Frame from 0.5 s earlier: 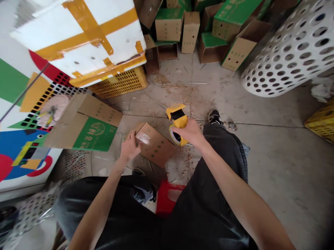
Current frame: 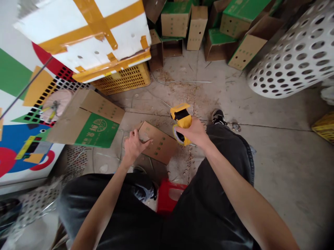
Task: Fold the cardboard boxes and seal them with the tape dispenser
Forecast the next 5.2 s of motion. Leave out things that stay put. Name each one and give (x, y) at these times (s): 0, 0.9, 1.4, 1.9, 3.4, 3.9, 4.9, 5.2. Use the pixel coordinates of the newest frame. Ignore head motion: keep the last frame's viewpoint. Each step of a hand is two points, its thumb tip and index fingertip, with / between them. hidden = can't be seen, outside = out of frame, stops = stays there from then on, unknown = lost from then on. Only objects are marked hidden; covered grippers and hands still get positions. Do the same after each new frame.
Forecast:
small brown and green cardboard box: (157, 144) (154, 144) (151, 144) (158, 150) (181, 163) stops
left hand: (151, 139)/(138, 133) (148, 136)/(136, 131) (137, 134)/(133, 129) (146, 141)/(147, 141) (176, 160)/(175, 154) (177, 157)/(172, 147) (171, 153)/(172, 149) (172, 156)/(173, 153)
right hand: (177, 128)/(181, 125) (178, 129)/(182, 126) (177, 130)/(181, 126) (178, 130)/(182, 126) (181, 136)/(185, 129) (181, 138)/(184, 131) stops

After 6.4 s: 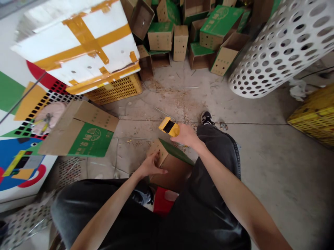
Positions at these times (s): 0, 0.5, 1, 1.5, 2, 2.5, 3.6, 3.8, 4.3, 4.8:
small brown and green cardboard box: (170, 165) (162, 160) (168, 159) (170, 159) (170, 161) (171, 161) (167, 161) (167, 161) (167, 161) (171, 161)
left hand: (166, 171)/(160, 151) (157, 184)/(164, 159) (167, 180)/(173, 162) (170, 181)/(172, 158) (162, 161)/(165, 156) (163, 155)/(164, 154) (91, 128)/(90, 130) (91, 129)/(89, 125) (155, 170)/(155, 144) (176, 156)/(176, 145)

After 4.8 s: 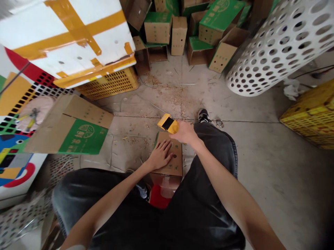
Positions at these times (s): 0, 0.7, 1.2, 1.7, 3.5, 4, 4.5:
yellow tape dispenser: (169, 125) (171, 134) (169, 136) (167, 137) stops
left hand: (172, 154)/(173, 143) (172, 155)/(172, 146) (172, 159)/(171, 148) (171, 158)/(171, 150) outside outside (136, 238)/(138, 247)
right hand: (171, 135)/(175, 127) (172, 144)/(177, 136) (171, 146)/(174, 136) (170, 146)/(173, 137) stops

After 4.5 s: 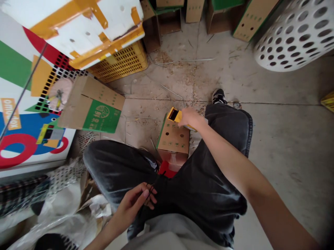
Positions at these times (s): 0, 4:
left hand: (148, 193)/(150, 199) (167, 147)/(171, 140)

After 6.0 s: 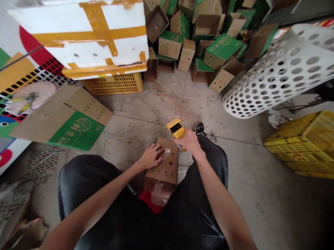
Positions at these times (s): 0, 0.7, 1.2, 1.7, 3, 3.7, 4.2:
left hand: (162, 157)/(166, 150) (162, 158)/(166, 150) (164, 164)/(166, 154) (166, 160)/(168, 151) (162, 162)/(168, 152) (165, 161)/(167, 155) (166, 165)/(166, 157)

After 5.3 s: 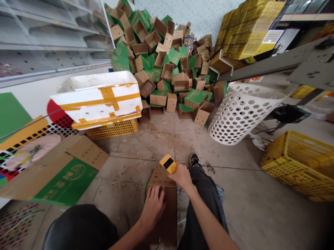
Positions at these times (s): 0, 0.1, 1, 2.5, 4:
yellow tape dispenser: (169, 165) (169, 165) (166, 167) (162, 170) (167, 163)
left hand: (162, 198)/(164, 187) (161, 197)/(163, 189) (158, 191)/(162, 185) (158, 190)/(157, 185) (160, 205)/(161, 176)
right hand: (170, 175)/(173, 167) (170, 175)/(173, 167) (169, 176)/(172, 168) (167, 182)/(169, 170) (169, 174)/(173, 165)

